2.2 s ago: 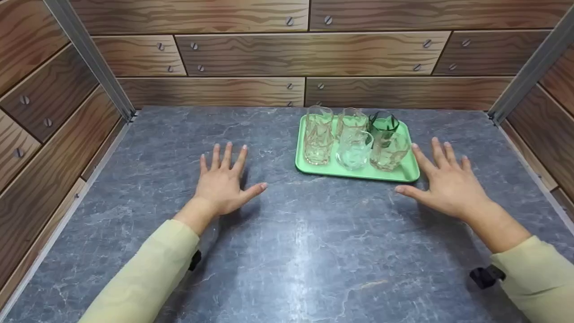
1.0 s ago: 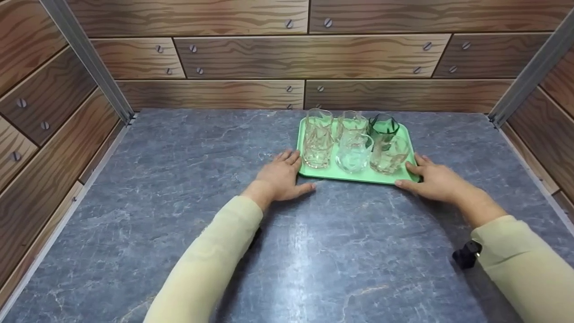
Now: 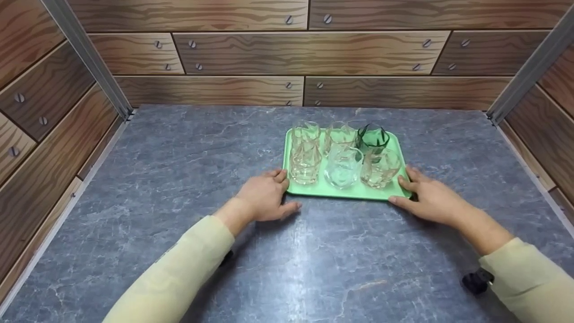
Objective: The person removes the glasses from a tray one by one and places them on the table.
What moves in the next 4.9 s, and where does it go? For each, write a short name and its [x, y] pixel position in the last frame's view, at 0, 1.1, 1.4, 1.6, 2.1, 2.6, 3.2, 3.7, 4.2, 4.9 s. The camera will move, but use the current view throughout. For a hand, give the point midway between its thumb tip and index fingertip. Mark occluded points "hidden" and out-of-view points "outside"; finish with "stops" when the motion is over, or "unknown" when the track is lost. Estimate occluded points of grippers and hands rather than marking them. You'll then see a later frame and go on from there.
light green plastic tray: [346, 166] [335, 192] stops
pink faceted glass: [305, 166] [289, 195] [288, 196] [287, 196] [288, 197] [288, 197] [288, 196] [288, 195] [279, 198] [245, 141]
pink faceted glass: [306, 136] [290, 161] [289, 162] stops
clear faceted glass: [343, 168] [332, 197] stops
pink faceted glass: [340, 137] [327, 162] stops
pale amber faceted glass: [380, 169] [371, 197] stops
dark green faceted glass: [372, 140] [362, 164] stops
left hand: [303, 194] [285, 227] [283, 230] [283, 230] [283, 225] [289, 190] [298, 190] [298, 190] [287, 189] [253, 137]
right hand: [399, 191] [392, 221] stops

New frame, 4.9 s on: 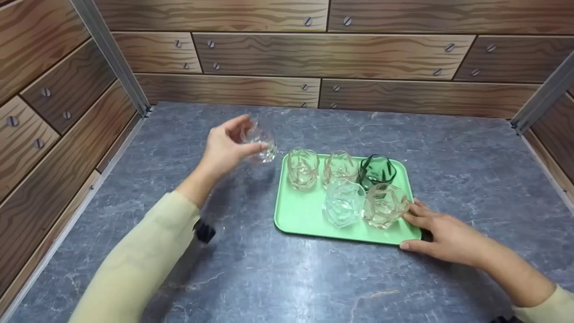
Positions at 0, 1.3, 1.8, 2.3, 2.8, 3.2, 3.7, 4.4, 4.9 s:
left hand: [268, 138] [274, 137] [273, 132] [294, 138] [316, 160] [315, 162] stops

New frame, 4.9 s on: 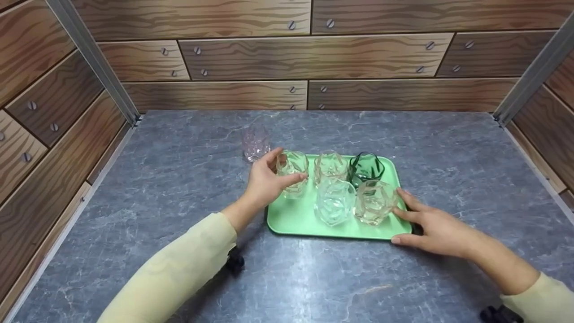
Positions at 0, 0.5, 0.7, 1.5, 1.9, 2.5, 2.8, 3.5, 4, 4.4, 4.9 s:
pink faceted glass: [292, 170] [260, 152] [237, 142] [209, 136] [217, 141] [220, 144] stops
left hand: [302, 165] [267, 146] [248, 138] [218, 129] [225, 134] [228, 137] [228, 138] [226, 140] [232, 135] [272, 149] [321, 187]

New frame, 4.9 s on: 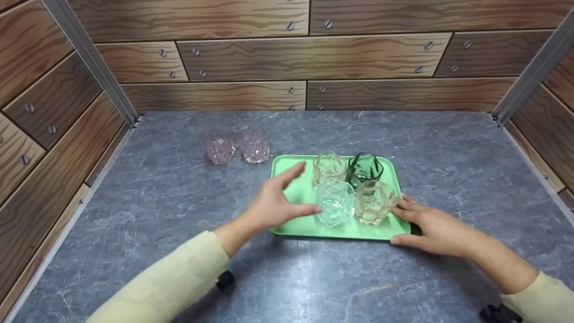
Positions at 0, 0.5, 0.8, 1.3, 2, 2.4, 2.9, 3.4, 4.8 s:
clear faceted glass: [335, 203] [334, 202] [334, 201] [334, 200] [335, 201] [334, 200] [314, 187] [265, 165] [252, 169]
left hand: [320, 188] [336, 195] [339, 195] [344, 195] [345, 195] [342, 193] [323, 182] [277, 160] [261, 163]

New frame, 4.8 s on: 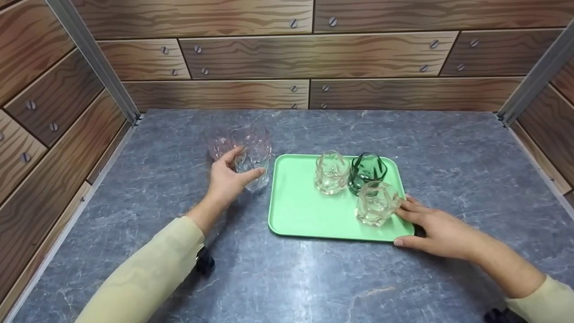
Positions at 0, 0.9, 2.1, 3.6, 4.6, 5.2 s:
pink faceted glass: [332, 172] [332, 172] [332, 172] [333, 171] [334, 173] [316, 165]
left hand: [263, 162] [264, 163] [261, 155] [344, 167] [344, 168] [326, 159]

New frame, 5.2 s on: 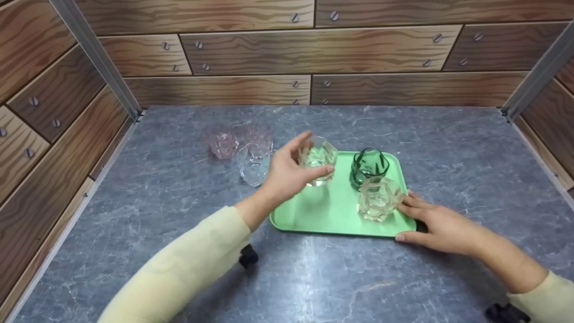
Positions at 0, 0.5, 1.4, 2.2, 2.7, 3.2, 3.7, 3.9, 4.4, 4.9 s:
pink faceted glass: [317, 161] [272, 147] [209, 158] [213, 165] [213, 165] [214, 166] stops
left hand: [328, 154] [283, 140] [221, 151] [225, 159] [224, 159] [221, 160] [217, 145] [246, 145] [335, 165] [378, 189]

